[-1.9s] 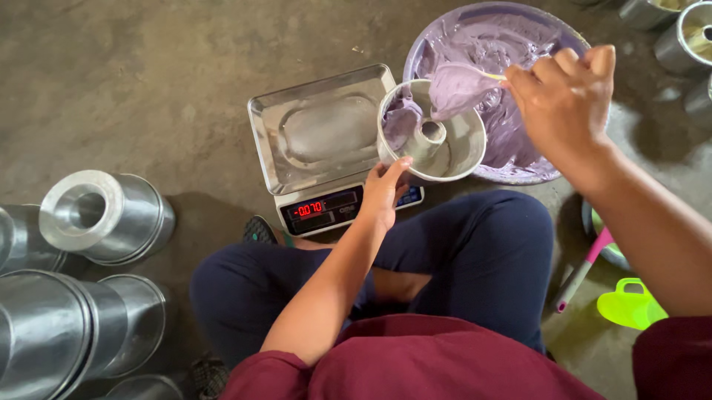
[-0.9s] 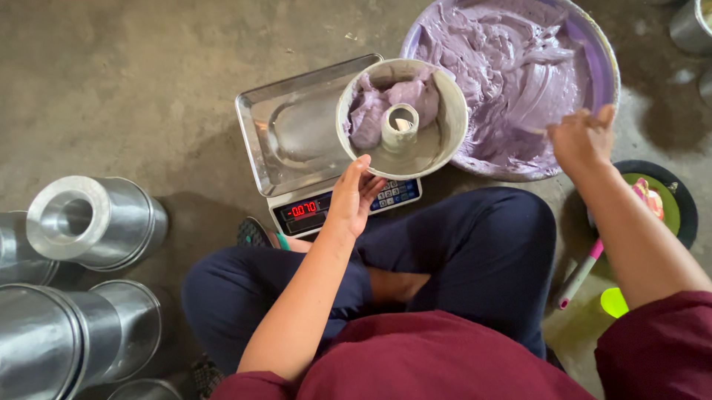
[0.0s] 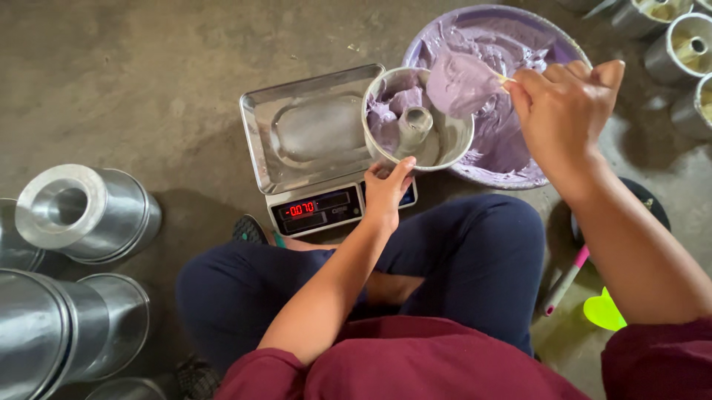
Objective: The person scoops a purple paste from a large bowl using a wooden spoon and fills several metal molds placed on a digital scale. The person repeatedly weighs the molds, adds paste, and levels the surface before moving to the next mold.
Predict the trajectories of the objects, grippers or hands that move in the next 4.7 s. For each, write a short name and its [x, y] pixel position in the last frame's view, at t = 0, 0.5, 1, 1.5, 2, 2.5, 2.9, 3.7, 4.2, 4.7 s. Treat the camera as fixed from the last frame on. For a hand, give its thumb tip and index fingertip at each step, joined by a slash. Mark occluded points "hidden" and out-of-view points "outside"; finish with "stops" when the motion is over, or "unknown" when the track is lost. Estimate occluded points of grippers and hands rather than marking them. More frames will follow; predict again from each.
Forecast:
metal tube cake mold: [417, 120] [337, 127] [328, 127] stops
paste-covered wooden spoon: [485, 82] [387, 112] [393, 64] [355, 95] [478, 101] [550, 160] [540, 162] [462, 133] [335, 153] [345, 76]
left hand: [409, 162]/[386, 161] [339, 165]/[323, 168] [355, 196]/[349, 187] [358, 205]/[356, 197] [407, 179]/[405, 169] [438, 174]/[438, 166] [427, 170]/[426, 162] [378, 178]/[378, 171] [302, 184]/[300, 175] [278, 173]/[277, 165]
right hand: [521, 96]/[524, 94] [403, 117]/[406, 118] [401, 92]/[397, 83] [370, 124]/[367, 115] [484, 130]/[482, 118] [577, 189]/[566, 175] [573, 195]/[557, 176] [472, 141]/[469, 133] [357, 162]/[351, 151] [368, 109]/[354, 101]

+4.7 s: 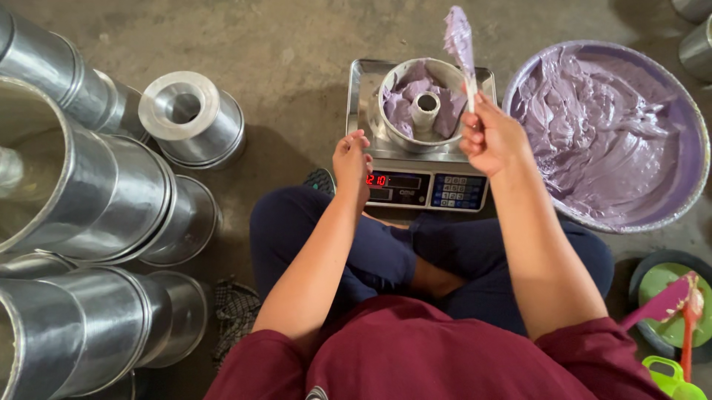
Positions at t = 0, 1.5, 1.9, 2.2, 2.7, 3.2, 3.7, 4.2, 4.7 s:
paste-covered wooden spoon: [465, 62] [541, 140] [432, 128] [425, 99] [464, 86] [449, 102] [451, 113] [551, 149] [511, 97]
left hand: [362, 140]/[361, 133] [440, 169]/[443, 165] [377, 149]/[379, 144] [364, 144]/[366, 139] [365, 137]/[368, 133] [370, 138]/[372, 135] [372, 143]/[375, 138] [428, 160]/[431, 157] [398, 151]/[400, 147]
right hand: [477, 98]/[464, 88] [551, 154]/[546, 150] [453, 144]/[451, 130] [441, 125]/[432, 118] [480, 108]/[470, 102] [465, 123]/[470, 101] [461, 127]/[467, 107] [567, 159]/[560, 152] [518, 137]/[513, 128]

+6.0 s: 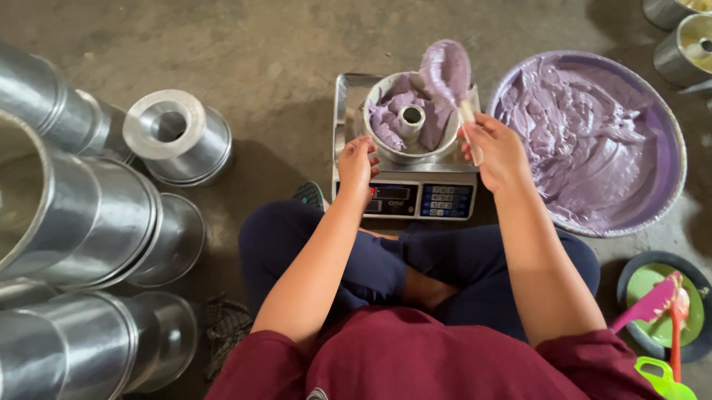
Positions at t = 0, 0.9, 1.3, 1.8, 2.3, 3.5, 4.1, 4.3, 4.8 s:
metal tube cake mold: [412, 117] [412, 117] [412, 117] [396, 123] [407, 130] [395, 123] [387, 124] [387, 118] [391, 119]
paste-covered wooden spoon: [458, 96] [597, 201] [572, 172] [391, 126] [397, 126] [380, 96] [400, 94] [417, 93] [420, 102]
left hand: [369, 143]/[371, 140] [492, 187]/[494, 184] [461, 178]/[464, 174] [371, 144]/[364, 134] [371, 127]/[376, 124] [356, 124]/[351, 121] [349, 119]/[341, 116] [362, 147]/[362, 152] [362, 144]/[359, 147]
right hand: [470, 124]/[463, 117] [625, 237]/[616, 217] [587, 191]/[586, 175] [405, 119]/[401, 117] [401, 124]/[398, 121] [389, 92]/[391, 84] [416, 91]/[417, 90] [439, 93]/[438, 93] [446, 104]/[446, 108]

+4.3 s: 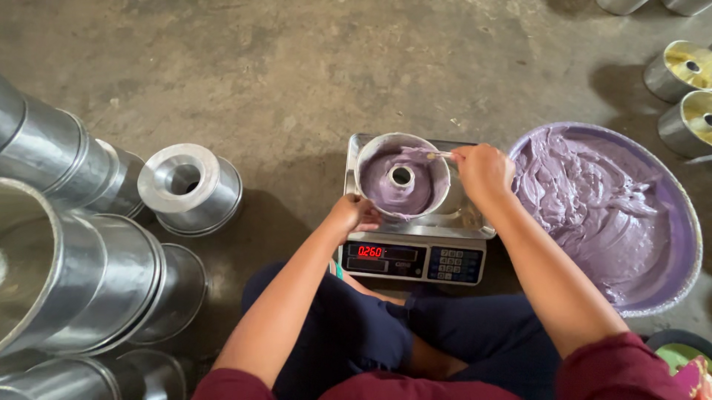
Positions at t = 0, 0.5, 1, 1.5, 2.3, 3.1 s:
metal tube cake mold: [402, 177] [404, 177] [403, 169] [403, 169] [406, 168] [276, 93]
paste-covered wooden spoon: [432, 153] [434, 161] [454, 160] [444, 160] [463, 161] [397, 81]
left hand: [372, 199]/[372, 202] [373, 195]/[369, 197] [413, 218]/[414, 218] [340, 190]/[340, 183] [372, 187]/[359, 180] [262, 124]/[258, 119]
right hand: [453, 156]/[452, 155] [459, 166]/[459, 168] [481, 188]/[476, 187] [467, 189]/[439, 195] [480, 196]/[454, 198] [418, 117]/[395, 121]

